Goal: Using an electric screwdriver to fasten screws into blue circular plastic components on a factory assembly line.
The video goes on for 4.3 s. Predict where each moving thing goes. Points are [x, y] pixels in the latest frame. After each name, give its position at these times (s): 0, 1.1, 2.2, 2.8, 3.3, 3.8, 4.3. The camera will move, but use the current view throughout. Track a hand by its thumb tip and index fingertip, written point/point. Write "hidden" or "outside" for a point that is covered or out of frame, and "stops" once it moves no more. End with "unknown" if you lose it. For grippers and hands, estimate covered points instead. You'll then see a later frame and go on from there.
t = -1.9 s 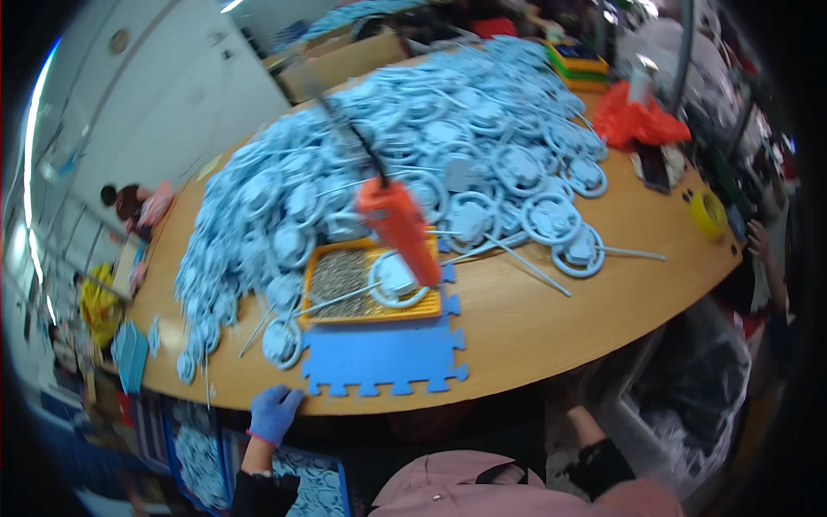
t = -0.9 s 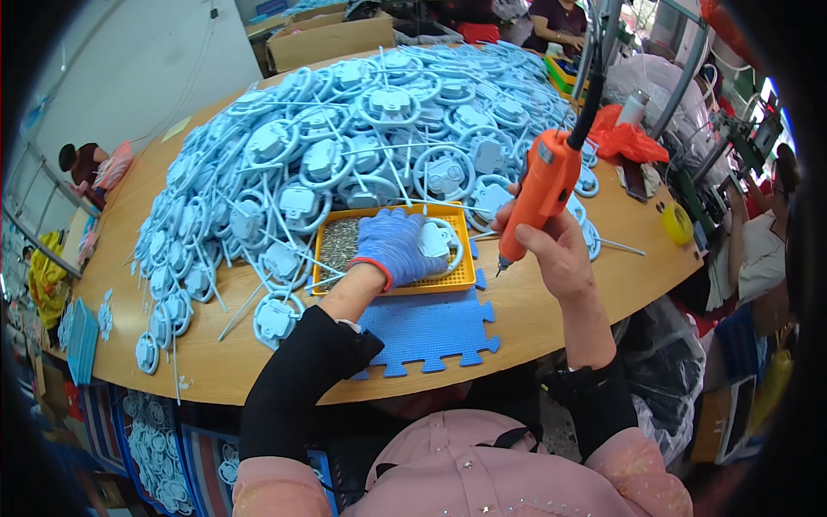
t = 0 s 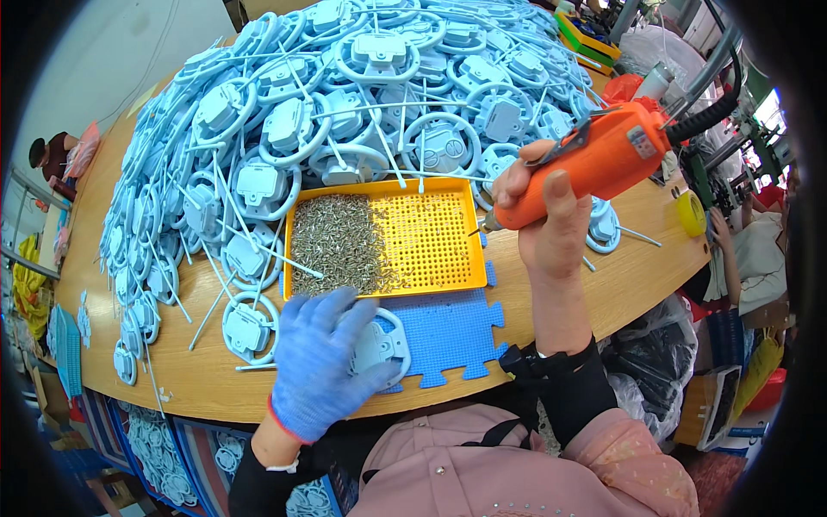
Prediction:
orange electric screwdriver: [581, 165] [559, 149] [577, 162] [517, 303] [433, 336] [401, 334] [481, 299]
light blue plastic wheel with stem: [368, 348] [372, 355] [372, 355] [376, 356] [375, 340] [374, 341] [283, 469]
left hand: [387, 358]/[375, 307] [403, 309]/[384, 248] [441, 262]/[437, 231] [404, 341]/[390, 315] [401, 361]/[356, 322] [401, 360]/[365, 321] [298, 467]/[269, 456]
right hand: [555, 172]/[533, 149] [531, 160]/[510, 138] [566, 162]/[528, 139] [519, 315]/[441, 256] [373, 364]/[371, 299] [352, 375]/[360, 317] [561, 279]/[481, 225]

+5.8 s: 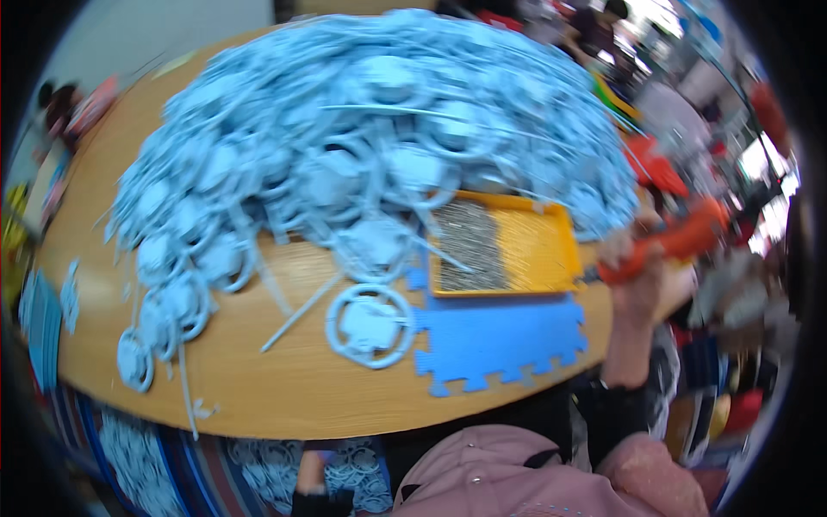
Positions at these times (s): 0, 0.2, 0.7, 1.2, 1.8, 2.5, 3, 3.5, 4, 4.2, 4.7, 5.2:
orange electric screwdriver: [663, 242] [674, 236] [672, 236] [657, 217] [686, 255] [696, 313] [690, 306] [673, 290] [674, 296] [674, 296] [692, 273] [666, 239]
light blue plastic wheel with stem: [370, 324] [370, 324] [370, 359] [439, 400] [530, 336] [543, 340] [537, 337] [533, 336] [533, 337] [533, 335] [476, 396] hidden
left hand: [357, 433]/[354, 421] [389, 485]/[397, 451] [391, 378]/[383, 332] [455, 398]/[424, 374] [540, 367]/[525, 333] [556, 359]/[560, 343] [547, 354]/[547, 317] [541, 357]/[537, 324] [544, 359]/[538, 321] [544, 359]/[539, 321] [502, 404]/[498, 362] [532, 324]/[525, 285]
right hand: [666, 255]/[648, 226] [653, 238]/[645, 221] [658, 239]/[643, 224] [638, 217]/[624, 202] [703, 261]/[670, 236] [714, 332]/[673, 301] [688, 336]/[645, 296] [646, 319]/[627, 284] [661, 325]/[624, 290] [656, 328]/[624, 295] [685, 295]/[654, 265] [668, 258]/[628, 230]

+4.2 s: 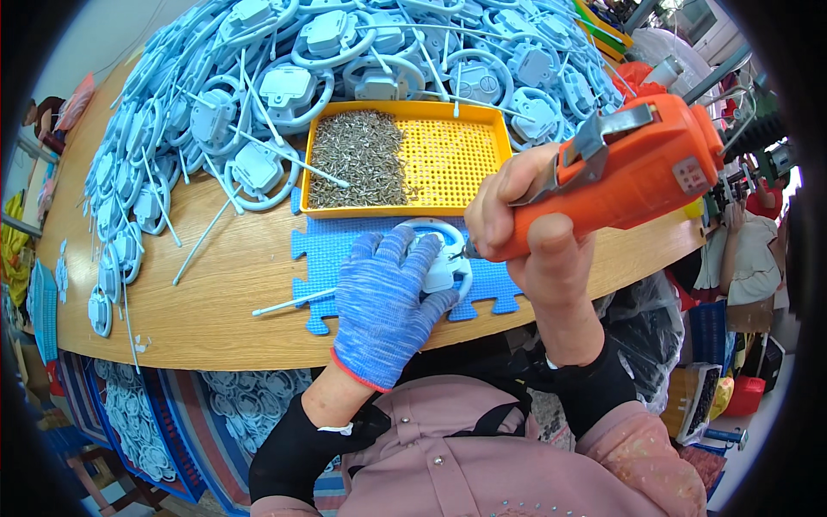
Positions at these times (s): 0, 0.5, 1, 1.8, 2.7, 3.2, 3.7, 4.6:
orange electric screwdriver: [601, 178] [644, 147] [595, 104] [586, 99] [593, 105] [605, 141] [520, 175] [471, 153]
light blue plastic wheel with stem: [430, 262] [337, 332] hidden hidden hidden hidden hidden hidden
light blue plastic wheel with stem: [260, 171] [260, 171] [260, 171] [260, 171] [265, 166] [255, 233] [367, 276] [374, 259]
left hand: [449, 295]/[433, 242] [374, 348]/[357, 291] [417, 246]/[414, 199] [401, 216]/[400, 190] [277, 186]/[242, 155] [282, 249]/[242, 210] [386, 304]/[355, 249] [401, 285]/[374, 235]
right hand: [551, 234]/[506, 184] [632, 183]/[565, 136] [594, 126]/[531, 102] [603, 124]/[524, 105] [620, 136]/[528, 102] [649, 186]/[533, 125] [491, 261]/[412, 177] [413, 206]/[387, 181]

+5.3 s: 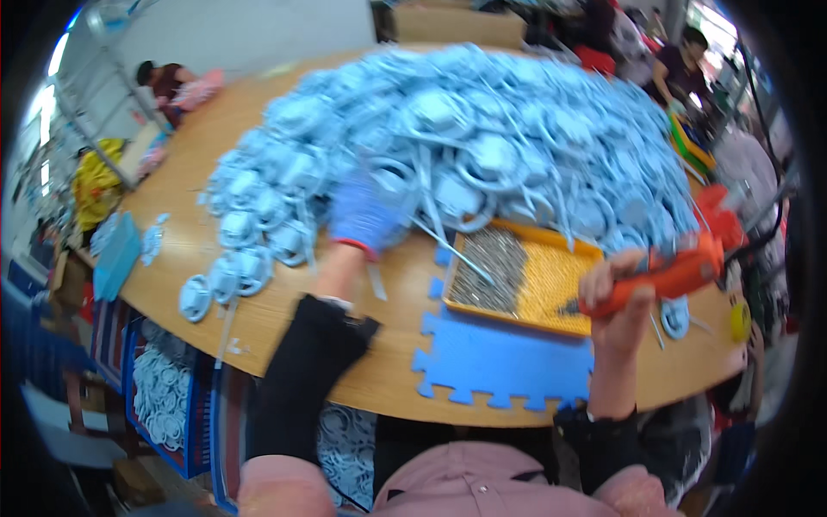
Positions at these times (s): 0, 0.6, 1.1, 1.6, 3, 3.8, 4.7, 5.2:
orange electric screwdriver: [653, 275] [674, 273] [672, 273] [652, 320] [610, 345] [579, 323] [665, 264] [668, 314]
light blue plastic wheel with stem: [384, 187] [395, 334] [483, 366] [480, 375] [472, 373] [470, 369] hidden hidden
left hand: [406, 200]/[359, 152] [379, 359]/[375, 277] [459, 393]/[487, 353] [508, 360]/[511, 346] [481, 379]/[480, 361] [478, 384]/[464, 346] [449, 431]/[440, 419] [530, 360]/[529, 338]
right hand: [651, 297]/[615, 266] [666, 287]/[643, 258] [670, 282]/[645, 254] [693, 355]/[627, 296] [632, 393]/[561, 329] [538, 360]/[516, 316] [642, 270]/[636, 253] [689, 340]/[633, 294]

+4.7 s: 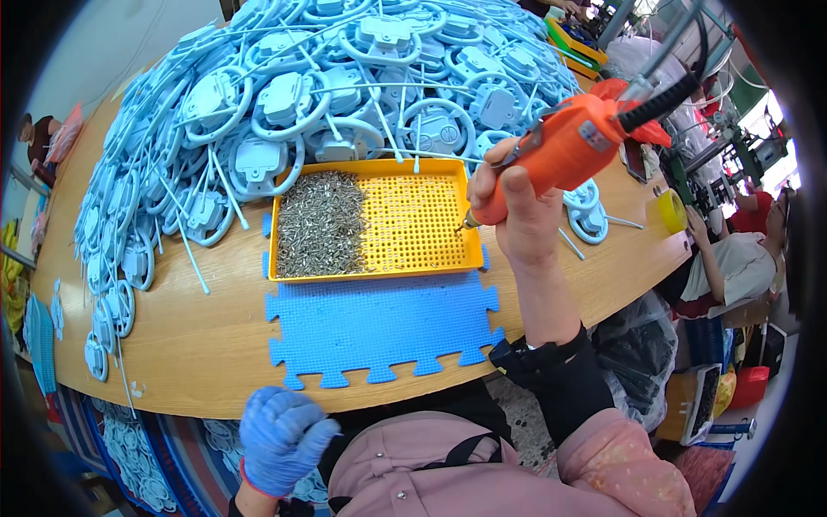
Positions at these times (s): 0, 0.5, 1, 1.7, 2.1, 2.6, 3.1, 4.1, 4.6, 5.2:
orange electric screwdriver: [549, 158] [556, 238] [362, 337] [459, 307] [337, 253] [222, 229] [214, 230] [528, 166] [498, 158] [535, 207]
light blue plastic wheel with stem: [105, 324] [105, 324] [105, 324] [214, 299] [243, 304] [245, 301] [249, 299] [245, 314] [182, 344] hidden
light blue plastic wheel with stem: [97, 358] [97, 358] [97, 358] [174, 343] [224, 357] [223, 367] [223, 376] stops
light blue plastic wheel with stem: [119, 309] [119, 309] [119, 309] [192, 277] [194, 285] stops
left hand: [334, 426]/[315, 417] [391, 326]/[378, 300] [261, 351]/[245, 335] [210, 326]/[172, 305] [259, 384]/[215, 341] [258, 332]/[211, 289] [265, 321]/[232, 286] [264, 334]/[265, 287] [200, 370]/[196, 335] [242, 396]/[216, 351]
right hand: [510, 173]/[500, 154] [614, 282]/[479, 214] [395, 420]/[332, 308] [483, 373]/[404, 272] [321, 320]/[284, 242] [181, 278]/[199, 238] [180, 288]/[195, 243] [503, 189]/[463, 161] [459, 178]/[445, 158] [591, 253]/[466, 161]

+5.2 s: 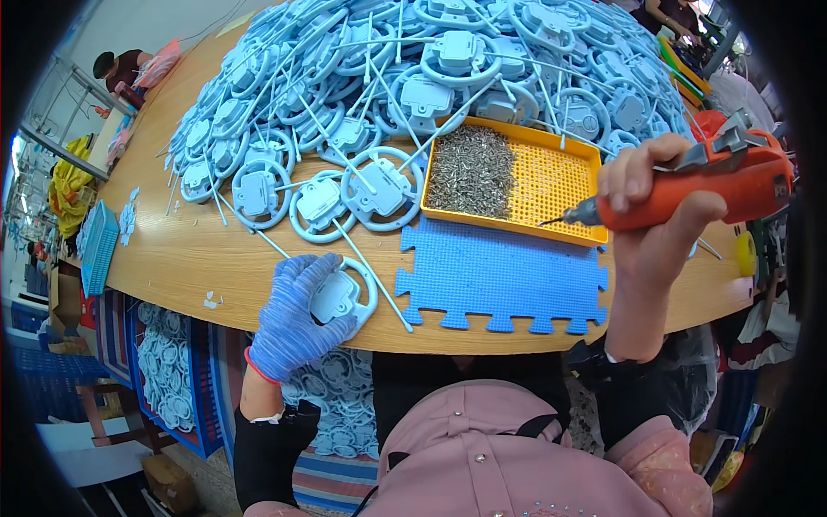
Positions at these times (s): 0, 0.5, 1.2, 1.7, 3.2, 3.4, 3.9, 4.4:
orange electric screwdriver: [695, 185] [641, 250] [574, 187] [675, 147] [645, 135] [641, 135] [636, 135] [657, 177]
light blue plastic wheel with stem: [337, 296] [442, 274] [446, 271] hidden hidden hidden hidden hidden
light blue plastic wheel with stem: [381, 187] [381, 187] [381, 187] [381, 187] [435, 318] [473, 294] [484, 280] [495, 275]
left hand: [349, 318]/[340, 267] [443, 308]/[429, 265] [471, 299]/[449, 252] [378, 266]/[353, 217] [431, 346]/[440, 291] [462, 328]/[478, 271] [476, 315]/[470, 247] [498, 305]/[487, 241]
right hand: [725, 220]/[651, 142] [654, 338]/[549, 216] [480, 262]/[473, 212] [657, 156]/[628, 132] [633, 138]/[598, 125] [621, 135]/[598, 130] [618, 141]/[590, 129] [675, 222]/[586, 164]

